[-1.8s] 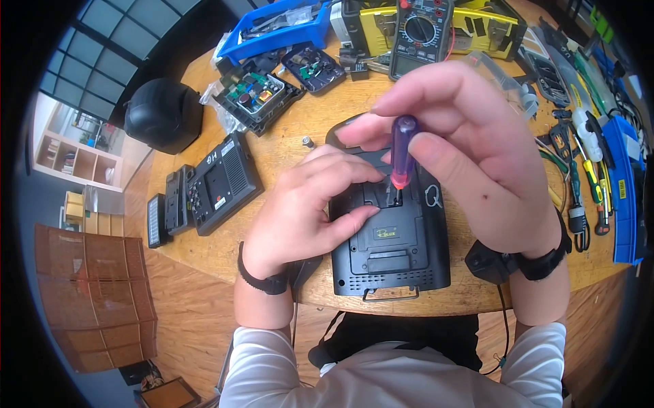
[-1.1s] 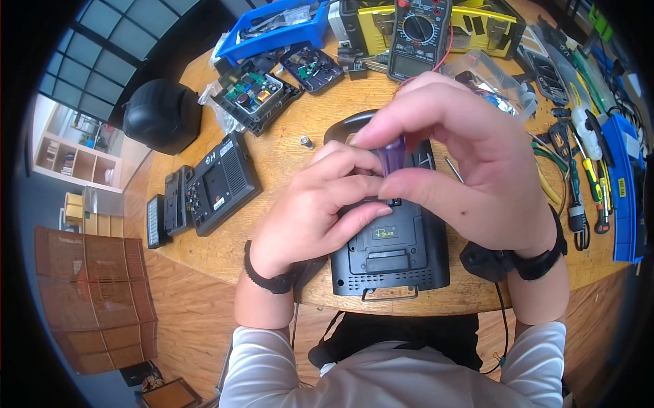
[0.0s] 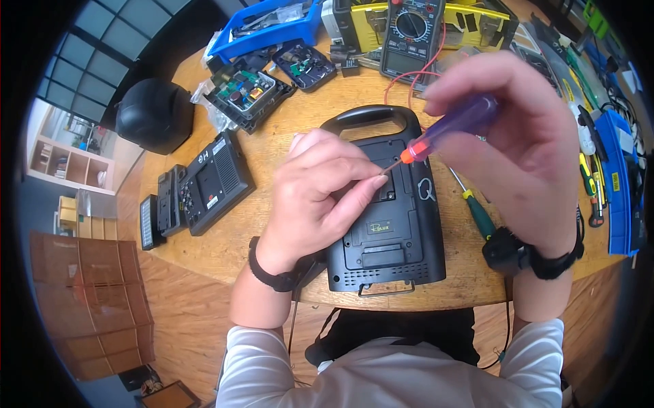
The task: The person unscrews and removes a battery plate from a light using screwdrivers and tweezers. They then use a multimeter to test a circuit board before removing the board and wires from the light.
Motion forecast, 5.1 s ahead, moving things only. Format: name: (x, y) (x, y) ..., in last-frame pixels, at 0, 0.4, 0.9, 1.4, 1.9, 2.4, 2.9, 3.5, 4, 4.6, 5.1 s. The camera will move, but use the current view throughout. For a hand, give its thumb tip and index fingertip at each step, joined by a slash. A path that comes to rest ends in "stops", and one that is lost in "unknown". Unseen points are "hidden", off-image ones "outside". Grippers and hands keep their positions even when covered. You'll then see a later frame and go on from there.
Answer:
purple-handled screwdriver with orange collar: (421, 149) (436, 152) (446, 168) (451, 182) (452, 176) (456, 189) (438, 194) (419, 119) (391, 117) (375, 135) (379, 138)
left hand: (376, 185)/(375, 178) (379, 209)/(388, 177) (379, 210)/(387, 183) (377, 210)/(389, 180) (378, 205)/(390, 179) (371, 205)/(395, 181) (375, 204)/(394, 173) (376, 209)/(379, 172) (377, 207)/(378, 172) (371, 202)/(379, 176) (375, 208)/(390, 172)
right hand: (435, 141)/(431, 100) (449, 122)/(443, 102) (471, 153)/(471, 143) (475, 172)/(478, 165) (475, 160)/(475, 156) (487, 189)/(486, 181) (449, 204)/(457, 194) (419, 90)/(424, 91) (370, 85)/(380, 85) (356, 117)/(370, 116) (362, 122)/(376, 129)

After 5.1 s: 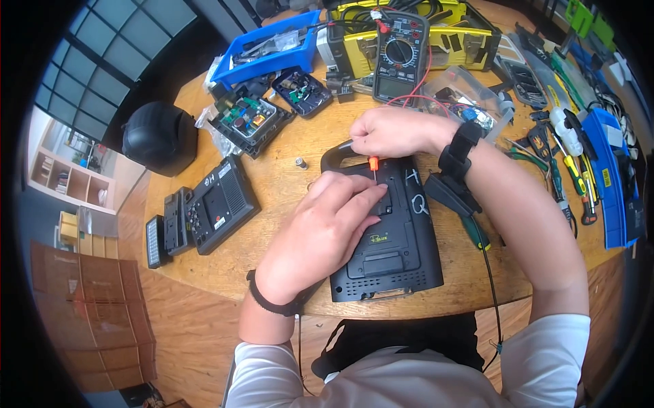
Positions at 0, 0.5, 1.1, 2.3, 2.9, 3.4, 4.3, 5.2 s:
purple-handled screwdriver with orange collar: (373, 160) (382, 144) (385, 163) (402, 172) (424, 204) (426, 219) (409, 206) (445, 196)
left hand: (371, 223)/(383, 190) (371, 224)/(387, 197) (371, 223)/(386, 186) (374, 228)/(393, 197) (366, 228)/(390, 199) (372, 229)/(397, 200) (373, 231)/(397, 200) (377, 234)/(395, 206)
right hand: (357, 146)/(370, 152) (359, 120)/(372, 120) (365, 142)/(378, 142) (389, 142)/(405, 149) (425, 195)/(464, 204) (429, 232)/(443, 223) (416, 207)/(427, 200) (456, 200)/(464, 189)

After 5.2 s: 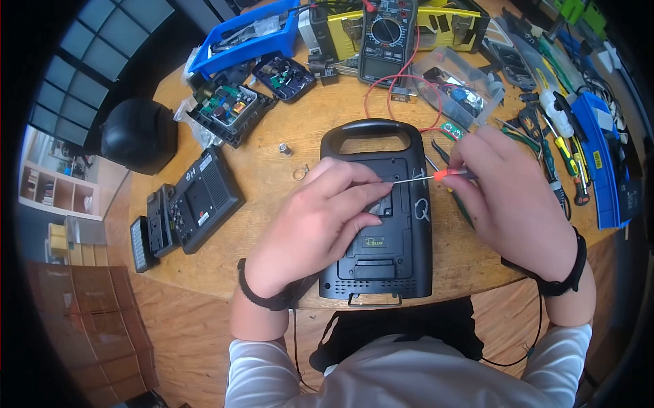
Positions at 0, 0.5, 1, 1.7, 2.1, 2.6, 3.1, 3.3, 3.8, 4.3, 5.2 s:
purple-handled screwdriver with orange collar: (445, 175) (445, 200) (436, 202) (435, 195) (474, 190) (506, 181) (485, 204) (486, 204) (473, 207) (468, 198) hidden
black light unit with carry handle: (375, 214) (375, 214) (375, 214) (375, 214) (375, 214) (375, 214) (377, 209) (378, 210) (382, 211) (383, 213) (399, 230)
left hand: (373, 219)/(391, 188) (371, 222)/(385, 197) (373, 221)/(390, 197) (373, 221)/(391, 196) (375, 223)/(382, 212) (382, 221)/(387, 214) (392, 227)/(387, 224) (390, 227)/(383, 227) (389, 217)/(386, 209) (341, 180)/(347, 169) (328, 150)/(334, 144)
right hand: (456, 179)/(465, 168) (469, 206)/(480, 193) (458, 207)/(467, 200) (453, 199)/(461, 193) (490, 187)/(514, 155) (496, 188)/(494, 172) (479, 212)/(471, 194) (479, 213)/(472, 194) (474, 216)/(457, 189) (465, 211)/(451, 188) (434, 313)/(422, 277)

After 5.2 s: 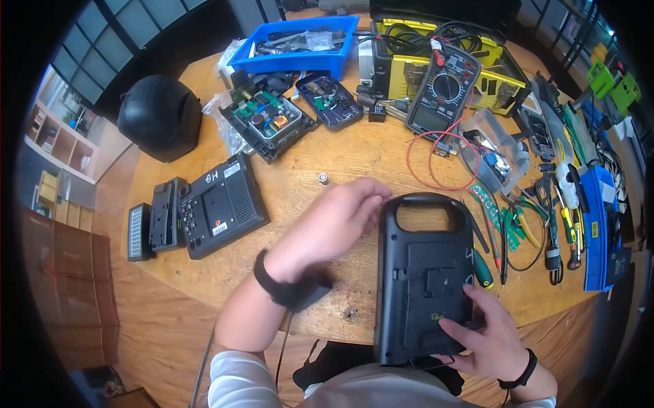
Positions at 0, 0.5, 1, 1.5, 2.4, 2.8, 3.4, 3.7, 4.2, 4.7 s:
purple-handled screwdriver with orange collar: hidden hidden hidden hidden hidden hidden hidden hidden (452, 280) (446, 262)
black light unit with carry handle: (427, 280) (430, 284) (432, 290) (435, 298) (404, 262) (404, 262) (402, 267) (407, 268) (410, 272) (405, 274)
small black battery mount plate: (439, 283) (439, 283) (439, 283) (439, 283) (439, 283) (439, 283) (439, 283) (417, 272) (420, 278) (413, 262)
left hand: (376, 195)/(380, 189) (380, 155)/(370, 152) (344, 152)/(348, 148) (325, 162)/(325, 156) (267, 127)/(268, 124) (311, 127)/(311, 121) (343, 140)/(345, 135) (396, 277)/(406, 244) (399, 277)/(399, 259) (396, 249)/(405, 230)
right hand: (441, 353)/(440, 323) (447, 358)/(452, 330) (483, 341)/(479, 319) (466, 354)/(469, 336) (421, 341)/(432, 301) (421, 342)/(432, 301) (421, 338)/(426, 305) (426, 348)/(439, 299) (436, 301)/(440, 262) (424, 266)/(427, 247)

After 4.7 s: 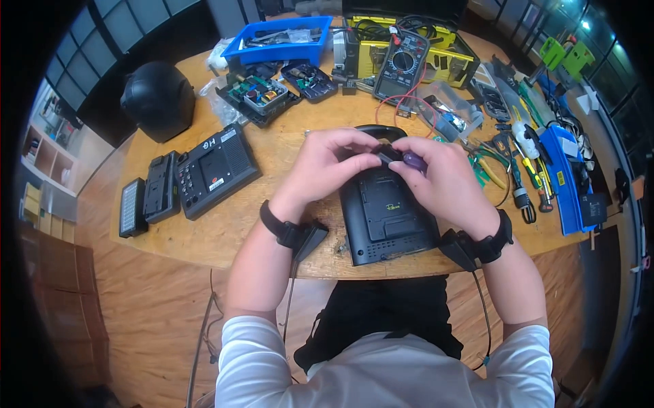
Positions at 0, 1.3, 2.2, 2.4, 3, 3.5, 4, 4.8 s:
purple-handled screwdriver with orange collar: (414, 161) (454, 167) (457, 164) (458, 163) (452, 133) (371, 147) (369, 149) (366, 155)
small black battery mount plate: (386, 155) (302, 210) (302, 211) (302, 211) (297, 207) hidden hidden hidden
thin gray metal strip: hidden hidden (280, 192) (278, 206) hidden hidden hidden hidden
left hand: (373, 160)/(378, 146) (293, 204)/(292, 198) (265, 190)/(256, 204) (260, 209)/(250, 219) (297, 209)/(300, 190) (358, 172)/(365, 161) (364, 171)/(365, 163) (364, 178)/(364, 169)
right hand: (396, 166)/(397, 152) (444, 142)/(444, 137) (448, 139)/(450, 133) (451, 136)/(453, 131) (472, 108)/(464, 96) (371, 125)/(369, 104) (371, 127)/(366, 104) (372, 142)/(354, 115)

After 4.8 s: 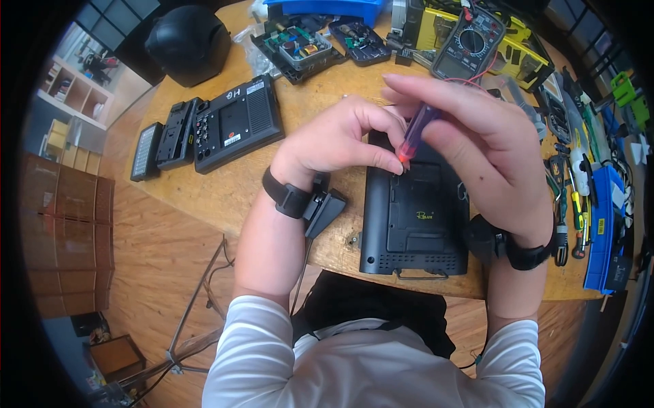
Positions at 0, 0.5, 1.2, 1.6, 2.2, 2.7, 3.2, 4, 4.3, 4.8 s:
purple-handled screwdriver with orange collar: (407, 152) (401, 155) (407, 152) (408, 152) (407, 152) (407, 145) (414, 152) (489, 115) (517, 114) (619, 168)
left hand: (399, 173)/(402, 161) (399, 180)/(401, 164) (403, 176)/(407, 162) (404, 178)/(407, 163) (405, 178)/(405, 162) (405, 175)/(407, 162) (398, 177)/(402, 152) (390, 177)/(386, 169) stops
right hand: (419, 134)/(400, 91) (411, 144)/(410, 104) (422, 145)/(417, 91) (426, 144)/(419, 83) (414, 145)/(417, 85) (419, 127)/(415, 71) (428, 143)/(413, 80) (522, 113)/(517, 53) (556, 118)/(557, 56) unknown

